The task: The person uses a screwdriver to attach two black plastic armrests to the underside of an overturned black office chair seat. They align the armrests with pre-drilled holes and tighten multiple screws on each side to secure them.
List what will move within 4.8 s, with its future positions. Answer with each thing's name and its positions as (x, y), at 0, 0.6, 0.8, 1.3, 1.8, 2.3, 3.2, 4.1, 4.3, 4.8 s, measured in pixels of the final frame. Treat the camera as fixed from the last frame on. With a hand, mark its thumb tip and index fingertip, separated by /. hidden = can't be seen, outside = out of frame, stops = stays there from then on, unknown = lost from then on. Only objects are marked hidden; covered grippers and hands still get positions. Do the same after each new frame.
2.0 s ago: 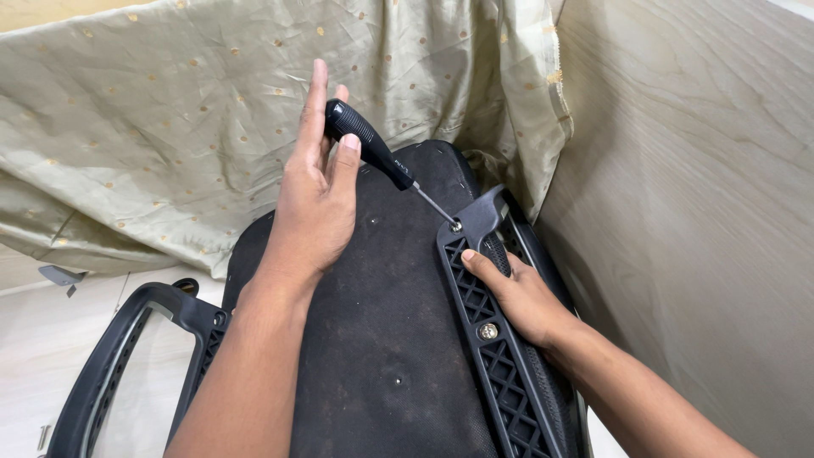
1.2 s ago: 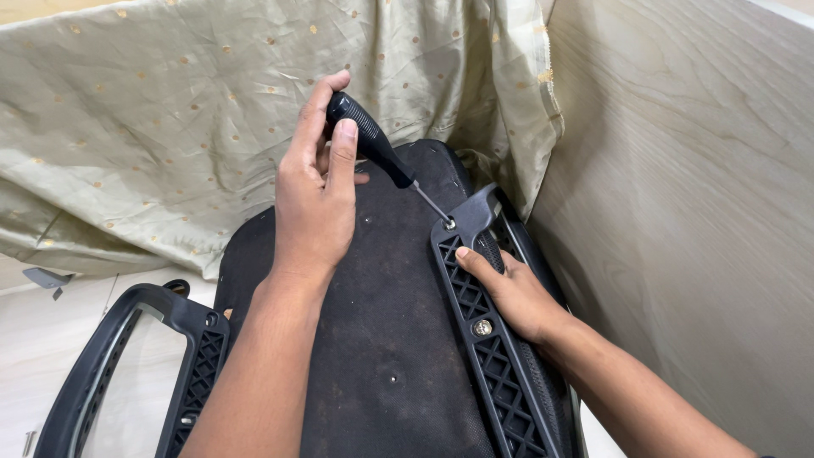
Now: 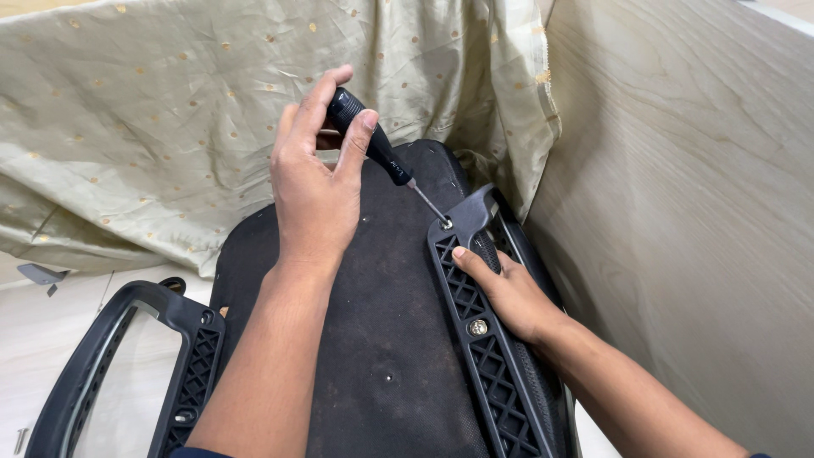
black-handled screwdriver: (383, 151) (386, 155) (384, 154) (391, 157) (384, 162) (381, 166) (374, 168) (374, 166) (374, 169) (368, 157)
left hand: (373, 113)/(348, 63) (374, 115)/(361, 76) (355, 117)/(344, 45) (377, 117)/(373, 72) (385, 125)/(364, 105) (377, 130)/(363, 91) (336, 123)/(323, 70) (365, 129)/(351, 96) (339, 123)/(310, 71) (365, 114)/(333, 68)

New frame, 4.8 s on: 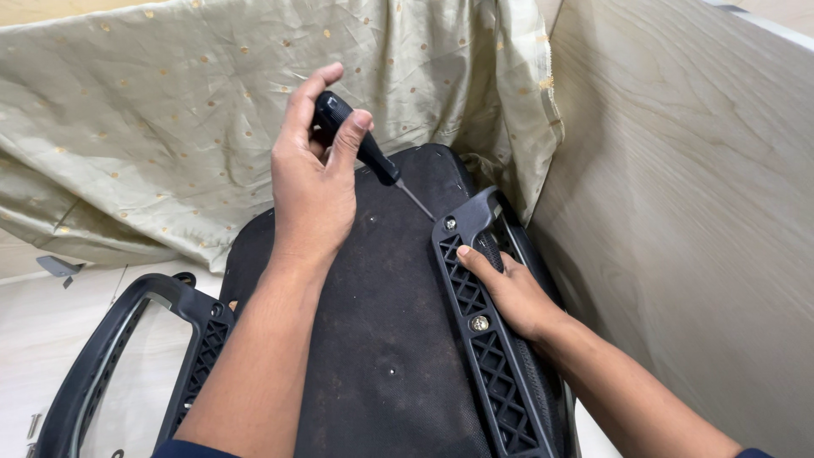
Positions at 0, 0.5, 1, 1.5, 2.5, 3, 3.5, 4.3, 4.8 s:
black-handled screwdriver: (374, 156) (399, 193) (427, 226) (430, 223) (433, 228) stops
left hand: (372, 115)/(342, 70) (431, 192)/(425, 163) (447, 231)/(446, 220) (455, 222)/(445, 220) (455, 225)/(452, 214) (458, 226)/(449, 211) (456, 227)/(450, 216) (452, 227)/(451, 226) (454, 223)/(455, 221)

